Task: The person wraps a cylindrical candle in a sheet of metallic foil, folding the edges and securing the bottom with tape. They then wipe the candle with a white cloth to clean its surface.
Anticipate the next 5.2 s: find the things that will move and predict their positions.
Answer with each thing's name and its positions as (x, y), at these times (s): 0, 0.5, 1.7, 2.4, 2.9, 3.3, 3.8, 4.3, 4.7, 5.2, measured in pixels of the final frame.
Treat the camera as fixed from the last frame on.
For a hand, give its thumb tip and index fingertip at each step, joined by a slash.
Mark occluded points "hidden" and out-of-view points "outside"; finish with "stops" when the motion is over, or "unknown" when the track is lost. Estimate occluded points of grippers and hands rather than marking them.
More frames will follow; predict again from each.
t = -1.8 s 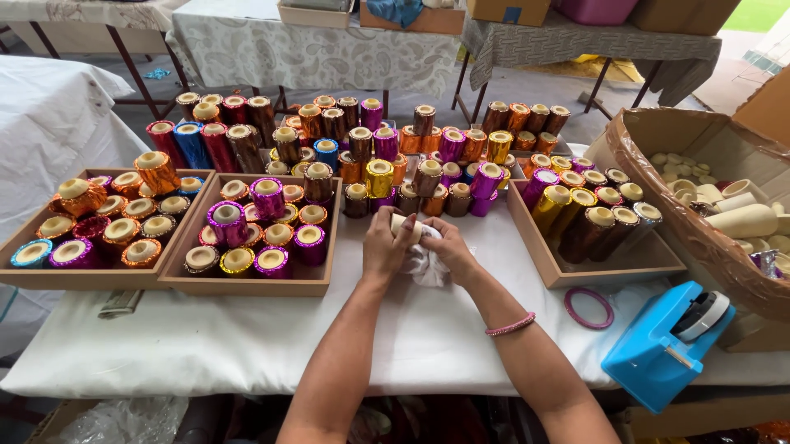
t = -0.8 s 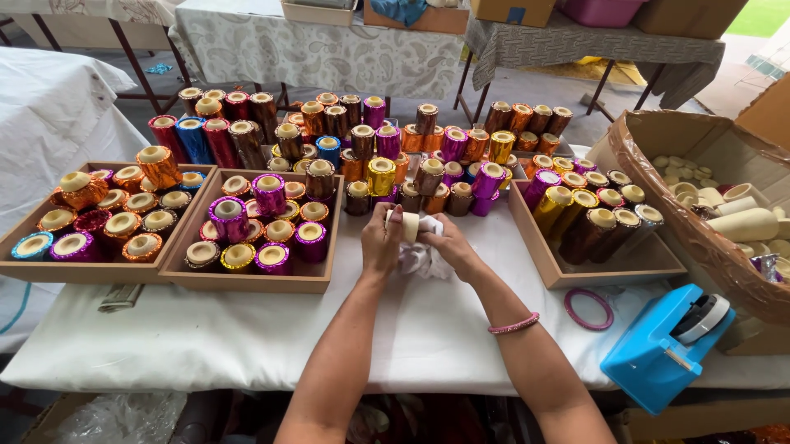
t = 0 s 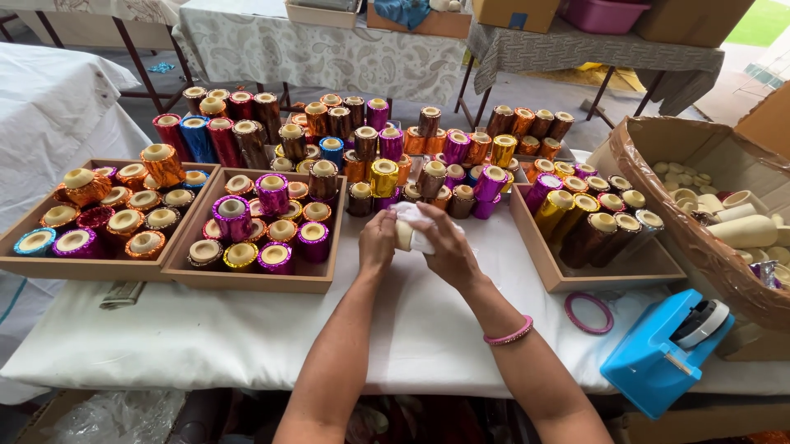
cream cylindrical candle: (407, 236) (409, 239) (404, 231) (408, 229) (408, 237) (413, 224) (408, 214) (411, 209) (421, 234) (422, 239)
white cloth: (422, 228) (416, 226) (423, 217) (428, 246) (417, 237) (428, 257) (423, 216) (432, 237) (441, 230) (432, 229)
left hand: (391, 208)/(399, 219) (397, 215)/(400, 228) (385, 208)/(389, 226) (394, 206)/(392, 214) (393, 211)/(397, 222) (415, 212)/(403, 205) (420, 221)/(400, 197) (418, 215)/(400, 189) (433, 253)/(423, 219) (426, 253)/(420, 222)
right hand: (421, 243)/(410, 225) (428, 241)/(413, 222) (426, 231)/(415, 222) (421, 238)/(418, 226) (417, 245)/(411, 221) (430, 224)/(423, 220) (418, 241)/(410, 223) (438, 218)/(429, 212) (437, 222)/(439, 203) (432, 233)/(428, 218)

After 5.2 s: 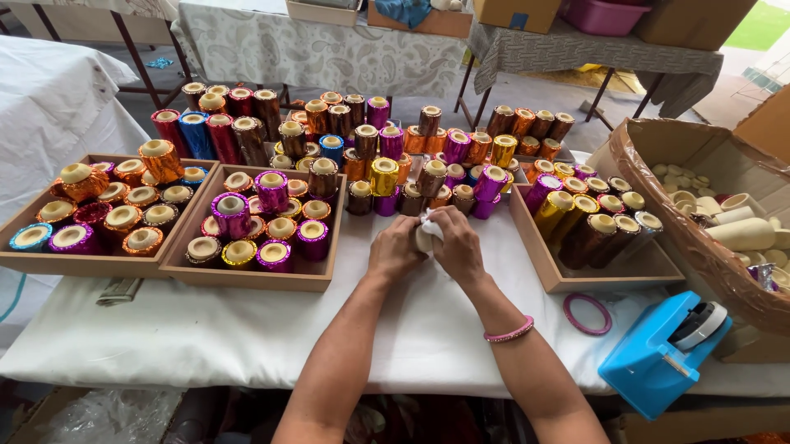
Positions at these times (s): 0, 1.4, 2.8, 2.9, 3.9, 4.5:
cream cylindrical candle: (422, 238) (420, 237) (409, 234) (405, 232) (407, 225) (415, 233)
white cloth: (432, 228) (470, 211) (425, 234) (436, 232) (428, 210) (434, 252)
left hand: (426, 252)/(420, 221) (429, 255)/(421, 218) (424, 244)/(408, 220) (419, 243)/(399, 217) (396, 206)/(391, 213) (414, 216)/(409, 214)
right hand: (432, 233)/(429, 217) (458, 218)/(456, 209) (432, 246)/(431, 240) (440, 241)/(440, 237) (437, 216)/(436, 208) (434, 216)/(424, 222)

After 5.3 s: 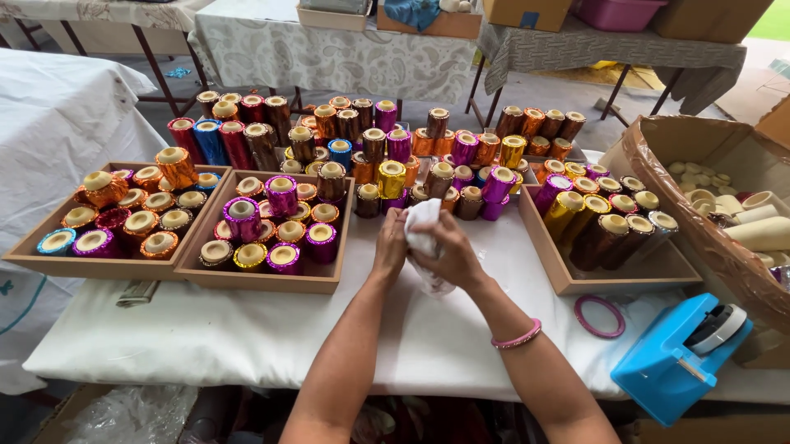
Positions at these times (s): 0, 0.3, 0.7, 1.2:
white cloth: (426, 241) (429, 248) (423, 243) (441, 259)
right hand: (411, 252)/(415, 223) (412, 252)/(416, 224) (410, 258)/(408, 232) (437, 223)/(424, 227)

